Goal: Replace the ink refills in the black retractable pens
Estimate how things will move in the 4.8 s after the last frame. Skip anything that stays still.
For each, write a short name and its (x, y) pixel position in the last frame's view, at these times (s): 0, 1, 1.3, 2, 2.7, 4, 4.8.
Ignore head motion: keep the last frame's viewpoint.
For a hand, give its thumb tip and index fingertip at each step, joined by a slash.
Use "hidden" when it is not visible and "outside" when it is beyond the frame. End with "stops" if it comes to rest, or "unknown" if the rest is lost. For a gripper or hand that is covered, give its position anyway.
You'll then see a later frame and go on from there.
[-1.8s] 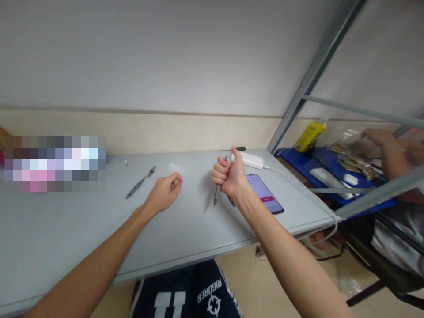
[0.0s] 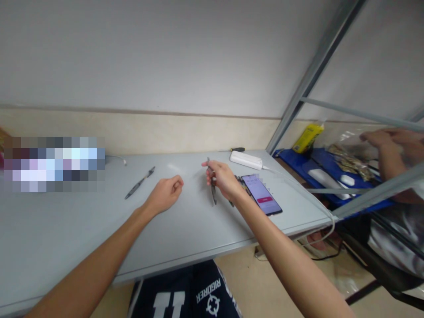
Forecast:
black retractable pen: (212, 183) (223, 192) hidden hidden hidden hidden hidden
black retractable pen: (139, 184) (150, 172) (157, 174) (191, 179) (202, 189) (194, 190) (190, 177)
left hand: (179, 187)/(182, 188) (153, 178)/(148, 175) (152, 181)/(154, 175) (186, 183)/(186, 180) (193, 192)/(198, 187) (192, 194)/(186, 202) (180, 176)/(179, 179)
right hand: (209, 162)/(204, 166) (215, 181)/(220, 170) (213, 180)/(219, 168) (205, 177)/(205, 183) (200, 192)/(206, 198) (203, 190)/(200, 188) (208, 178)/(206, 178)

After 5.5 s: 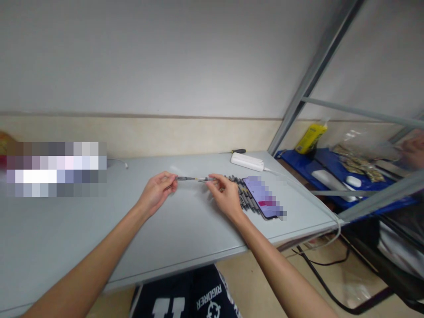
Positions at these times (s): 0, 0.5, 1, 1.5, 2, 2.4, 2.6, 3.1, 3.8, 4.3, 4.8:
black retractable pen: (187, 178) (187, 180) (184, 182) (178, 178) (176, 177) (176, 178) (175, 177) (176, 178) stops
left hand: (177, 177)/(176, 180) (177, 177)/(175, 181) (172, 173)/(165, 188) (167, 170)/(161, 185) (164, 170)/(160, 184) (167, 171)/(161, 186) (164, 170)/(159, 184) (166, 171)/(161, 185) stops
right hand: (208, 183)/(207, 178) (209, 182)/(207, 181) (209, 182)/(206, 180) (213, 178)/(211, 178) (218, 176)/(217, 176) (216, 177)/(215, 178) (218, 176)/(217, 177) (215, 178)/(214, 178) stops

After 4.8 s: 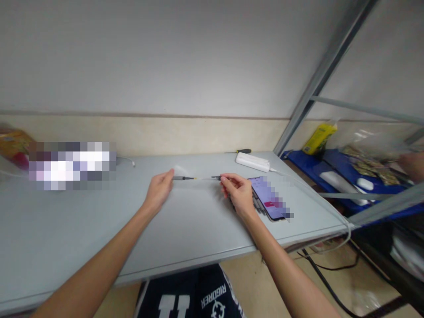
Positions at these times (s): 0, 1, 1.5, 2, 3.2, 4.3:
black retractable pen: (184, 178) (193, 179) (194, 181) (194, 182) (198, 186) (198, 186)
left hand: (174, 170)/(168, 185) (183, 176)/(179, 180) (185, 178)/(180, 181) (184, 179)/(180, 181) (191, 186)/(185, 186) (191, 184)/(184, 185)
right hand: (221, 178)/(220, 177) (214, 184)/(213, 178) (214, 185)/(213, 180) (214, 184)/(213, 192) (215, 183)/(215, 198) (209, 189)/(207, 192)

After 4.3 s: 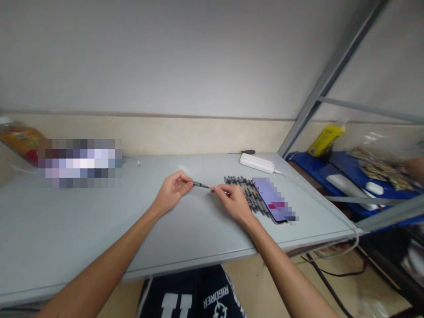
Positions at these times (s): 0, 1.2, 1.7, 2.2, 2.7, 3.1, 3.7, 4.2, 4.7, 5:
black retractable pen: (202, 185) (210, 182) (222, 176) (221, 179) (220, 178) (221, 179) (217, 173) (207, 182) (223, 190) (222, 190)
left hand: (195, 183)/(188, 185) (197, 189)/(198, 192) (196, 187)/(195, 188) (195, 187)/(194, 191) (193, 187)/(193, 192) stops
right hand: (213, 189)/(211, 192) (225, 174)/(223, 182) (238, 142)/(235, 161) (232, 144)/(232, 162) (233, 144)/(232, 159) (230, 146)/(231, 160) (227, 151)/(218, 153) (210, 187)/(205, 181) (221, 189)/(230, 174) (219, 188)/(230, 174)

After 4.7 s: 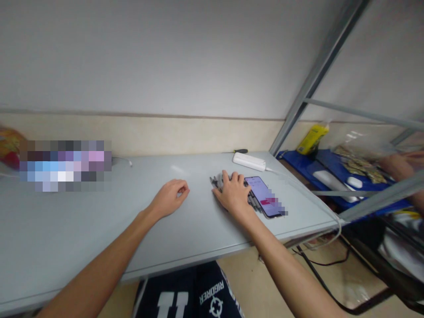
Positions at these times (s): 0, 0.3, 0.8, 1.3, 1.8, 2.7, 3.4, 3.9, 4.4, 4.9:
bunch of black pens: (238, 193) (238, 193) (239, 193) (237, 193) (230, 193) (215, 195) (188, 175) (191, 177) stops
left hand: (189, 190)/(187, 195) (188, 190)/(187, 195) (188, 190)/(187, 195) (188, 190)/(187, 195) (188, 190)/(187, 195) (193, 193)/(192, 189) (202, 197)/(204, 183) (200, 193)/(201, 176) (200, 195)/(202, 177) (196, 195)/(201, 186)
right hand: (215, 188)/(223, 173) (213, 186)/(223, 173) (210, 186)/(223, 172) (207, 190)/(224, 172) (211, 190)/(218, 176) (205, 190)/(206, 173) (180, 185)/(181, 158) (176, 186)/(184, 161) (173, 189)/(185, 162) (177, 185)/(183, 164)

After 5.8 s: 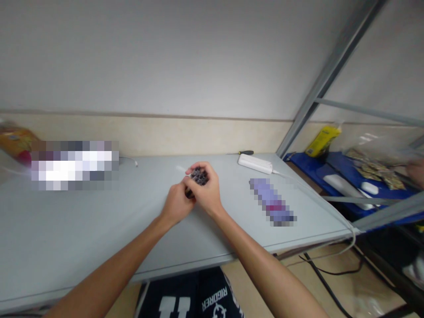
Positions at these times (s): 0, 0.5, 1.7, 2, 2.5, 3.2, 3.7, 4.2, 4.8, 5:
bunch of black pens: (197, 180) (195, 184) (186, 186) (163, 185) (159, 185) (157, 187) (158, 186) (145, 194) stops
black retractable pen: hidden hidden hidden hidden hidden (171, 204) (181, 200) (192, 193) (203, 189) (203, 191)
left hand: (194, 195)/(197, 189) (191, 193)/(189, 187) (183, 191)/(177, 187) (169, 187)/(162, 185) (174, 185)/(155, 184) (173, 185)/(161, 176) (170, 185)/(160, 176) (182, 181)/(182, 174) (194, 191)/(195, 190) (193, 190)/(195, 188)
right hand: (188, 179)/(193, 169) (193, 177)/(196, 174) (191, 180)/(195, 175) (191, 183)/(195, 176) (191, 189)/(194, 178) (182, 201)/(178, 197) (193, 197)/(189, 194) (201, 193)/(198, 197) (216, 184)/(212, 191) (214, 193)/(210, 199)

